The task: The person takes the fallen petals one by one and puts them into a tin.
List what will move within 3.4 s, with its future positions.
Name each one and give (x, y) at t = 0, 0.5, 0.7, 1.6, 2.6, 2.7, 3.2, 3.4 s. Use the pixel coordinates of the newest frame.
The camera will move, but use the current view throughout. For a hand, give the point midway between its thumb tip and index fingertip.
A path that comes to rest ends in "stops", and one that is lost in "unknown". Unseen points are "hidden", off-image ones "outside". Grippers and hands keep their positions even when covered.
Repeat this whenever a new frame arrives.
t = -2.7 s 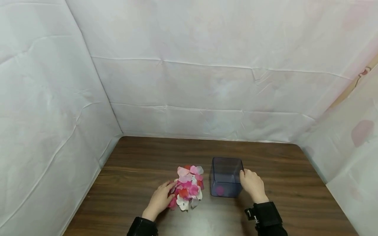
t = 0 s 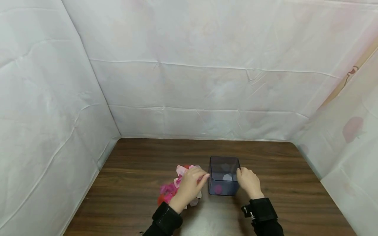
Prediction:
bright pink petal: hidden hidden hidden hidden hidden (164, 188) (204, 161) (217, 169)

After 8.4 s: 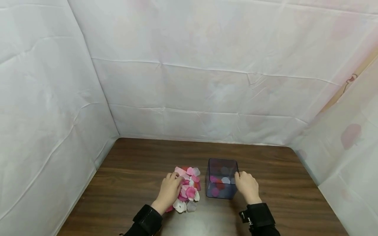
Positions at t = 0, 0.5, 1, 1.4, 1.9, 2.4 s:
magenta petal: hidden hidden (182, 176) (190, 172) (217, 168) (222, 179)
left hand: (182, 184) (182, 184) (182, 180) (189, 172) (216, 168) (221, 176)

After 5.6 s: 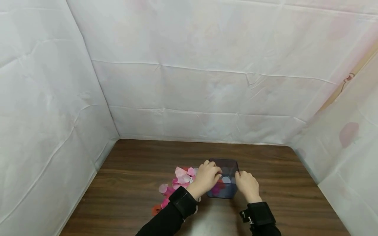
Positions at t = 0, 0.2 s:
deep pink petal: (219, 174) (216, 186)

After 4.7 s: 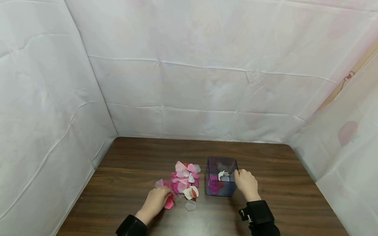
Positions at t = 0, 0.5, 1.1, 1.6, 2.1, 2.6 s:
rose pink petal: (171, 195) (177, 185) (186, 173) (217, 163) (225, 173) (227, 188)
left hand: (170, 197) (176, 186) (188, 170) (219, 164) (226, 175) (220, 167)

